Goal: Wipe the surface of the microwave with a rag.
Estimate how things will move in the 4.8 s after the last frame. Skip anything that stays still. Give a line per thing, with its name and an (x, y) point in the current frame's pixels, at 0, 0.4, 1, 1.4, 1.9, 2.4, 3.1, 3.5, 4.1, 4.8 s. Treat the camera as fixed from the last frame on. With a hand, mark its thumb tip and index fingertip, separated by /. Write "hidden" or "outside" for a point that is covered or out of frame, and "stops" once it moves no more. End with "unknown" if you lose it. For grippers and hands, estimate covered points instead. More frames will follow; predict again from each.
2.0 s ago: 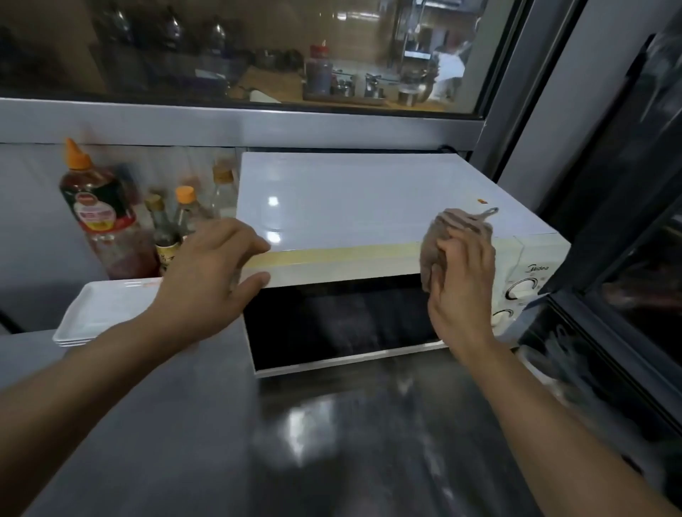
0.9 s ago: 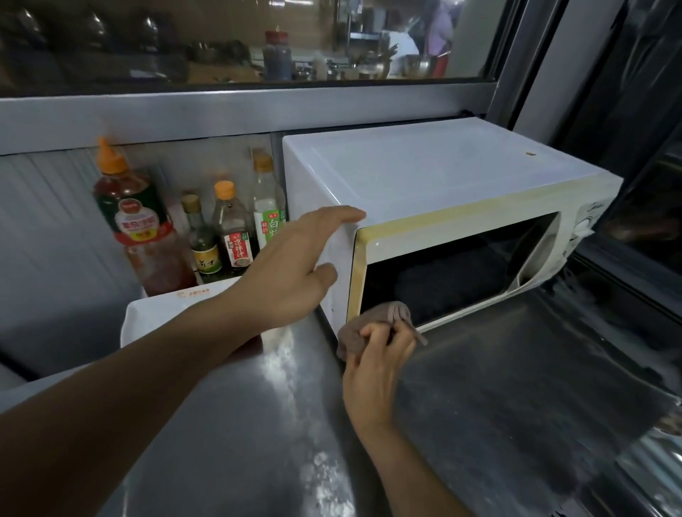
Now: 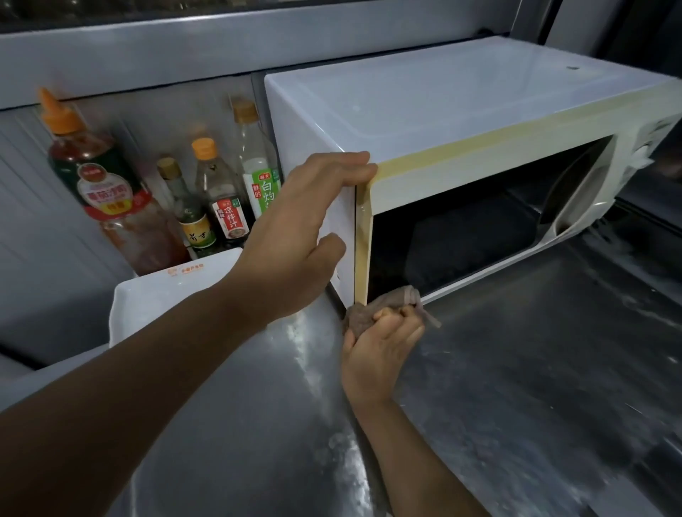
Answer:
brown cloth rag: (384, 312) (388, 317) (395, 239) (397, 308) (436, 222) (529, 186) (573, 167) (535, 233) (543, 198) (451, 236)
left hand: (324, 238)/(369, 167) (374, 204)/(376, 166) (376, 172)/(382, 168) (380, 184)/(383, 169) (379, 181)/(382, 172) (379, 180)/(376, 176) (411, 147)/(419, 149) (406, 149)/(419, 148) stops
right hand: (356, 318)/(375, 314) (352, 329)/(389, 310) (367, 241)/(393, 229) (388, 318)/(398, 302) (414, 215)/(441, 202) (526, 177)/(539, 174) (566, 175)/(589, 151) (527, 237)/(549, 221) (540, 209)/(552, 183) (432, 246)/(441, 225)

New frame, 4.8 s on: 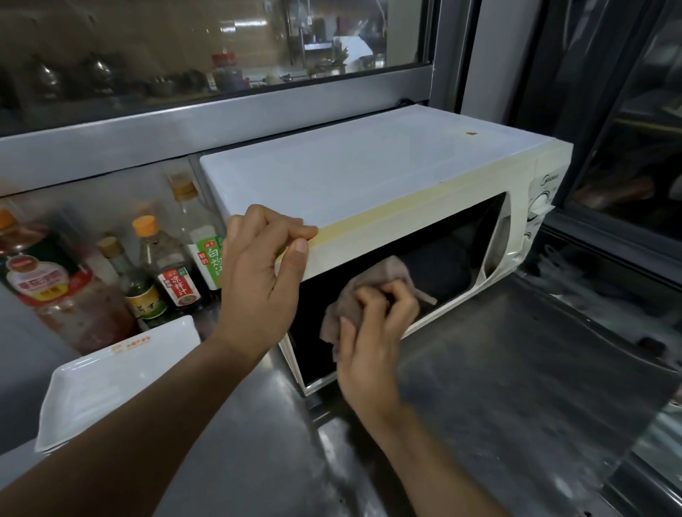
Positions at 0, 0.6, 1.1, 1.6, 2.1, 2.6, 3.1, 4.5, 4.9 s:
brown cloth rag: (368, 298) (400, 282) (468, 266) (359, 334) (391, 323) (456, 297) (458, 302) (409, 332) (336, 379)
left hand: (296, 231)/(315, 228) (295, 230)/(317, 229) (296, 230)/(316, 228) (295, 231)/(314, 228) (295, 231)/(314, 226) (292, 234)/(307, 224) (290, 233)/(306, 222) (255, 259)/(281, 239) (254, 262)/(285, 240)
right hand: (352, 309)/(357, 288) (387, 288)/(398, 266) (462, 265)/(472, 257) (344, 343)/(356, 326) (379, 324)/(392, 312) (450, 297)/(458, 295) (461, 304)/(468, 290) (415, 326)/(415, 318) (358, 374)/(345, 366)

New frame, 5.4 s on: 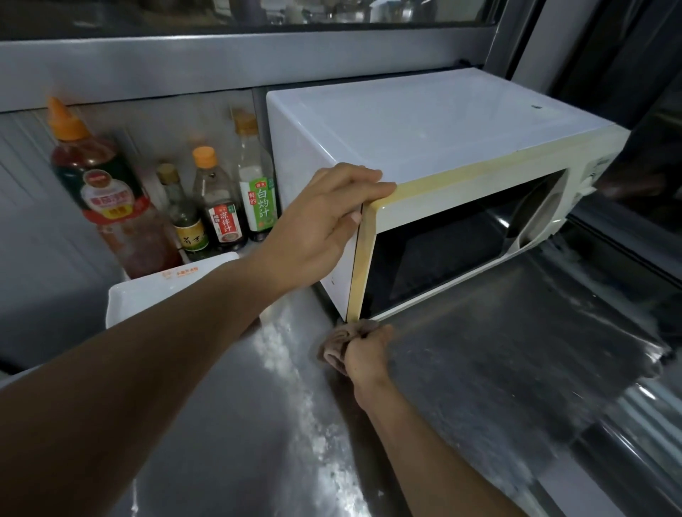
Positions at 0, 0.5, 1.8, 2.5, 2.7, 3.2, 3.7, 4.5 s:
brown cloth rag: (345, 343) (364, 360) (317, 287) (346, 175) (343, 165) (338, 258) (323, 206) (300, 167)
left hand: (350, 211)/(385, 186) (338, 218)/(369, 172) (109, 281)/(161, 208) (264, 181)/(293, 120) (273, 158)/(301, 102) (274, 154)/(306, 112) (264, 141)/(296, 98) (250, 132)/(286, 93)
right hand: (366, 334)/(347, 337) (374, 350)/(373, 342) (338, 298)/(324, 271) (358, 214)/(341, 174) (346, 207)/(341, 154) (332, 303)/(334, 267) (318, 247)/(314, 214) (295, 199)/(301, 173)

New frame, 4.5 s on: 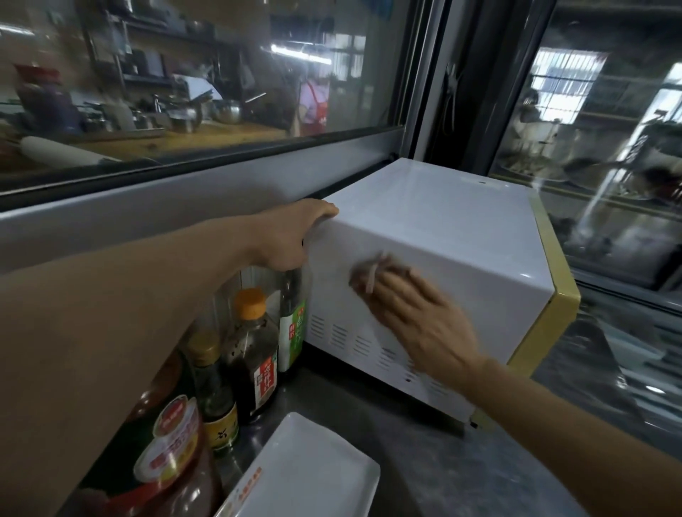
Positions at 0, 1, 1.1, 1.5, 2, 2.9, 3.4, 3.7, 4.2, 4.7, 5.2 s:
brown cloth rag: (376, 277) (346, 322) (347, 311) (335, 326) (377, 337) (517, 316) (477, 385) (531, 331) (455, 361) (408, 361) (332, 324)
left hand: (305, 255)/(337, 205) (306, 280)/(334, 204) (306, 288)/(334, 206) (309, 278)/(333, 201) (341, 300)/(384, 218) (357, 304)/(380, 221) (362, 302)/(380, 223) (364, 302)/(378, 222) (321, 285)/(347, 207) (317, 281)/(348, 210) (313, 275)/(351, 210)
right hand: (393, 314)/(373, 284) (372, 366)/(350, 338) (369, 347)/(349, 320) (361, 371)/(348, 345) (401, 379)/(382, 348) (524, 353)/(507, 303) (503, 432)/(475, 387) (515, 367)/(519, 323) (479, 410)/(452, 365) (438, 403)/(407, 365) (358, 366)/(340, 335)

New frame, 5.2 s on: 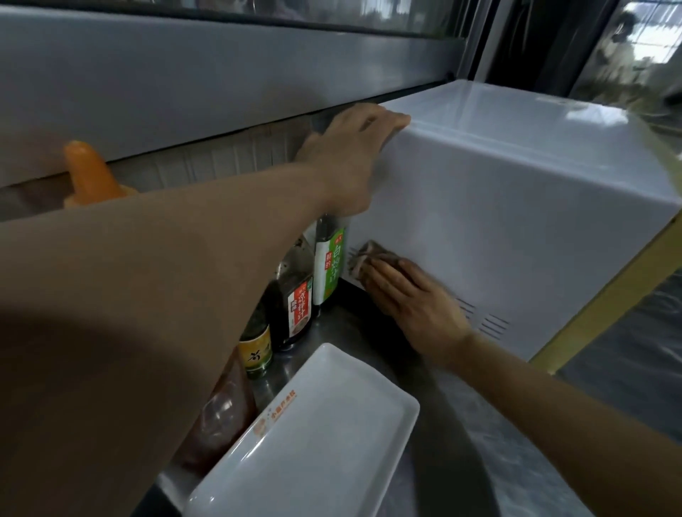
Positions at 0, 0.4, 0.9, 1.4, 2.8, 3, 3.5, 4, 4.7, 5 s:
brown cloth rag: (371, 259) (358, 263) (362, 277) (394, 296) (537, 377) (606, 375) (662, 247) (578, 331) (543, 372) (557, 372)
left hand: (354, 194)/(403, 115) (352, 198)/(401, 114) (351, 200)/(400, 114) (362, 202)/(401, 115) (441, 237)/(478, 144) (451, 236)/(481, 140) (529, 242)/(584, 158) (522, 257)/(581, 170) (523, 264)/(581, 170) (525, 271)/(570, 166)
right hand: (398, 304)/(378, 272) (383, 296)/(365, 274) (393, 313)/(365, 285) (419, 331)/(386, 309) (556, 425)/(533, 396) (618, 416)/(587, 383) (655, 262)/outside (575, 320)/(596, 317) (540, 376)/(553, 340) (563, 380)/(567, 338)

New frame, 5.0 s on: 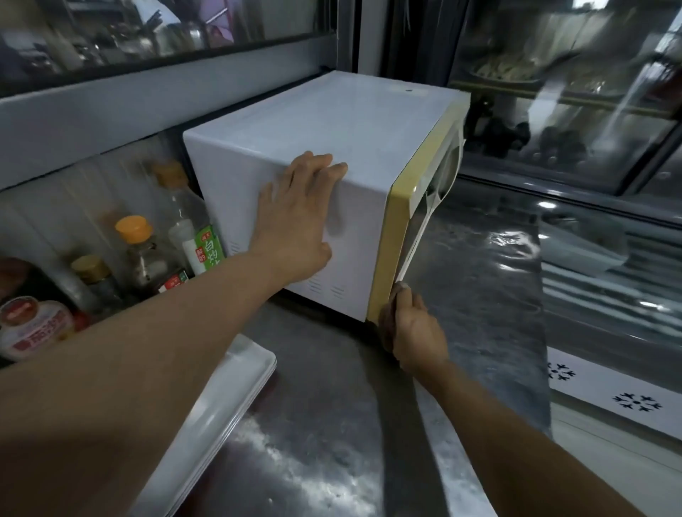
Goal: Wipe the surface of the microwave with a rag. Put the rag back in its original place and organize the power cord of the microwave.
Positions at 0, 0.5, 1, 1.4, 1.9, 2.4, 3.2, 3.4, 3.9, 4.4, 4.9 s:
brown cloth rag: (392, 318) (437, 304) (585, 387) hidden hidden outside outside outside (658, 215) (633, 258) (565, 320)
left hand: (324, 247)/(337, 165) (334, 269)/(346, 169) (407, 450)/(405, 245) unknown
right hand: (395, 323)/(401, 291) (441, 293)/(443, 284) (607, 361)/(625, 353) unknown

